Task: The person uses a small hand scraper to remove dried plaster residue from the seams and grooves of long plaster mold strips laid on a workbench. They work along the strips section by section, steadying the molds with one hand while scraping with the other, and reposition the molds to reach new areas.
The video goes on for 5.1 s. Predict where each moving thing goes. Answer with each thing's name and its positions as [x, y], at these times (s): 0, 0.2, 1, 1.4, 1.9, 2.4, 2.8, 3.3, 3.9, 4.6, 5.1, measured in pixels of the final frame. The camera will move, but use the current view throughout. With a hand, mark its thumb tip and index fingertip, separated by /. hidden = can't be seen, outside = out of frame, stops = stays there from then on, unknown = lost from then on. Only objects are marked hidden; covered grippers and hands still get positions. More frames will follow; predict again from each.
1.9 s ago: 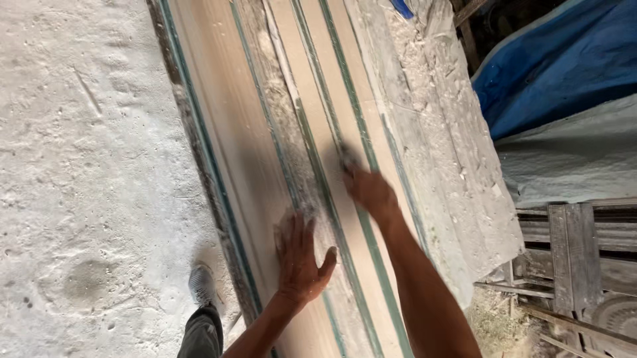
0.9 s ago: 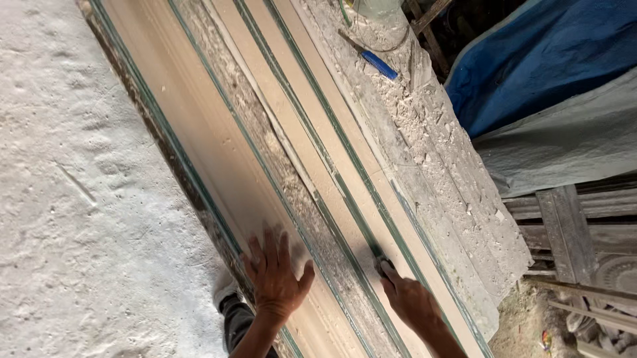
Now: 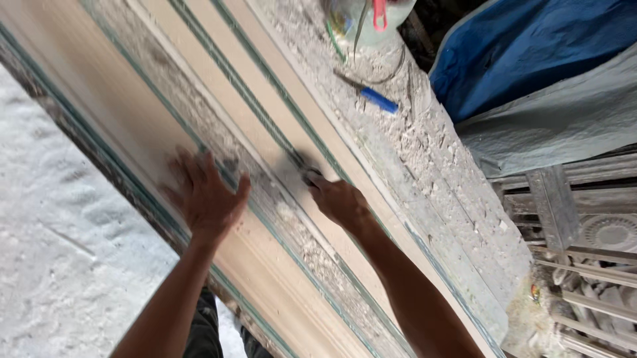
small hand scraper: [314, 179] [349, 226] [437, 289] [389, 231] [367, 206] [370, 209] [380, 234] [383, 248] [361, 206] [343, 174] [347, 180]
left hand: [246, 175]/[203, 151] [248, 181]/[207, 156] [309, 151]/[282, 120] [313, 151]/[285, 119] [307, 155]/[280, 122] [308, 158]/[278, 126] [308, 167]/[280, 134] [299, 129]/[283, 99] [296, 128]/[284, 104] [293, 122]/[283, 100] [296, 117]/[285, 93]
right hand: [318, 196]/[319, 185] [346, 238]/[345, 220] [425, 288]/[427, 274] [398, 244]/[396, 231] [370, 219]/[371, 211] [372, 226]/[376, 211] [379, 244]/[381, 227] [379, 253]/[373, 234] [358, 220]/[365, 211] [344, 180]/[341, 174] [346, 193]/[349, 180]

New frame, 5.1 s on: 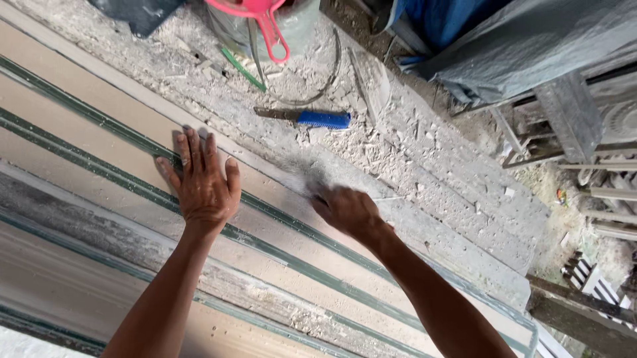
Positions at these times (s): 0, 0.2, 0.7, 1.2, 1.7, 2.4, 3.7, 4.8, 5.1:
small hand scraper: [320, 194] [375, 236] [371, 222] [365, 220] [305, 184] [287, 162] [248, 136] [282, 141] [217, 99]
left hand: [232, 160]/[210, 134] [235, 160]/[211, 135] [191, 137]/[146, 113] [193, 137]/[161, 112] [186, 133]/[156, 109] [192, 132]/[166, 109] [181, 133]/[157, 112] [199, 137]/[172, 110] [199, 137]/[170, 111]
right hand: [323, 209]/[322, 192] [359, 242]/[360, 223] [352, 222]/[354, 206] [348, 223]/[350, 204] [294, 195]/[291, 174] [273, 165]/[279, 152] [247, 151]/[253, 136] [286, 154]/[276, 138] [240, 121]/[230, 105]

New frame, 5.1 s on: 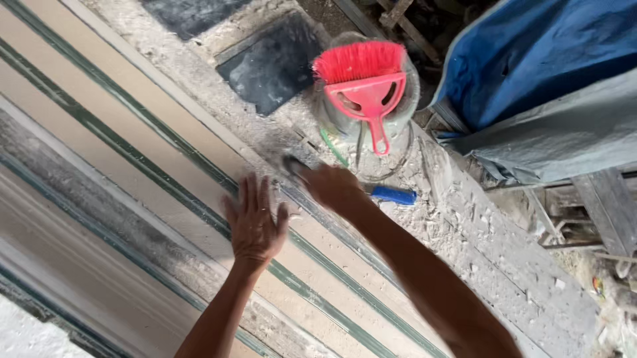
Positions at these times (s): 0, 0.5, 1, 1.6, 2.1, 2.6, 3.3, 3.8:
small hand scraper: [298, 168] [411, 182] [492, 339] [405, 269] [384, 339] [431, 327] outside outside
left hand: [285, 203]/[263, 177] [282, 203]/[263, 178] [277, 207]/[255, 180] [266, 201]/[249, 177] [271, 196]/[255, 174] [276, 197]/[260, 172] [276, 194]/[262, 170] [273, 198]/[262, 177]
right hand: [314, 189]/[308, 174] [413, 198]/[422, 191] [484, 353]/[478, 329] [419, 285]/[399, 266] outside/[393, 343] [430, 347]/[426, 327] outside/[444, 343] outside/[444, 349]

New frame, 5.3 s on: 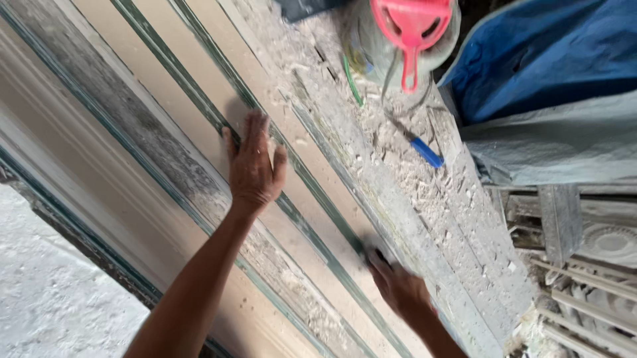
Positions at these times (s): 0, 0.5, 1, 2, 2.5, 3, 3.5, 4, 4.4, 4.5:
small hand scraper: [375, 258] [320, 170] [244, 72] [367, 194] [315, 158] [282, 119] [277, 137] [272, 130] [306, 179] [285, 143]
left hand: [281, 144]/[262, 115] [222, 92]/[192, 63] [205, 72]/[178, 48] [220, 84]/[190, 54] [218, 100]/[177, 67] [225, 130]/[181, 93] outside [176, 11]/outside [175, 18]/outside [176, 17]/outside
right hand: [362, 263]/[360, 238] [312, 185]/[312, 159] [253, 97]/[255, 79] [360, 198]/[361, 193] [310, 170]/[312, 153] [278, 138]/[276, 120] [271, 152]/[269, 127] [265, 146]/[264, 122] [291, 180]/[295, 160] [269, 151]/[267, 131]

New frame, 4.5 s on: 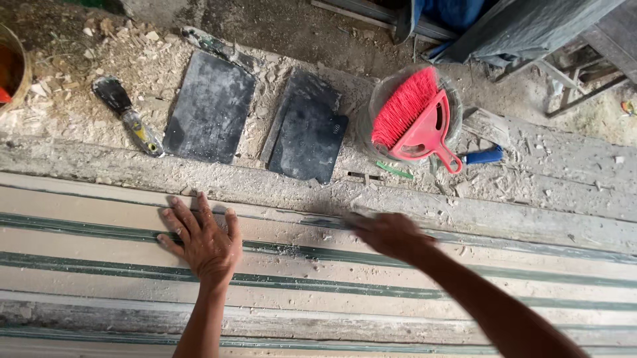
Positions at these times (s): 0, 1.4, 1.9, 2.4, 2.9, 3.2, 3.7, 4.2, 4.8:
small hand scraper: [358, 221] [336, 218] [294, 206] [288, 203] [256, 192] [342, 205] [375, 208] [247, 192] [307, 207]
left hand: [231, 214]/[200, 195] [216, 211]/[193, 195] [213, 209]/[191, 193] [215, 208]/[193, 192] [213, 207]/[192, 192] [214, 208]/[194, 193] [214, 209]/[192, 194] [208, 209]/[185, 195] [211, 206]/[185, 192]
right hand: [354, 237]/[339, 222] [326, 231]/[311, 213] [289, 219]/[279, 199] [293, 214]/[277, 198] [275, 207]/[257, 198] [327, 214]/[321, 198] [365, 215]/[363, 207] [266, 205]/[247, 197] [306, 221]/[295, 205]

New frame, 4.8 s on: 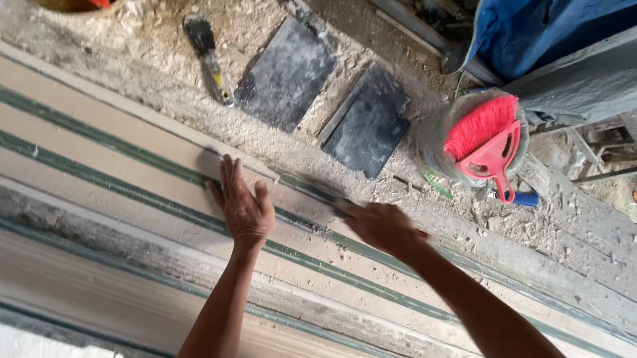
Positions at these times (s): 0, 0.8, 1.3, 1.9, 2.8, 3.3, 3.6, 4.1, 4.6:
small hand scraper: [344, 208] [421, 278] [350, 232] [329, 215] [269, 185] [284, 184] [411, 255] [436, 310] [484, 337]
left hand: [261, 181]/[237, 159] [234, 180]/[192, 162] [236, 176]/[198, 152] [236, 174]/[201, 148] [225, 173]/[195, 149] [234, 176]/[203, 152] [246, 178]/[208, 153] [235, 185]/[196, 158] [253, 235]/[206, 205]
right hand: [341, 221]/[332, 203] [409, 285]/[405, 262] [349, 247]/[341, 223] [323, 230]/[314, 206] [272, 202]/[272, 182] [286, 204]/[284, 183] [401, 263]/[397, 243] [434, 319]/[423, 296] [473, 340]/[460, 318]

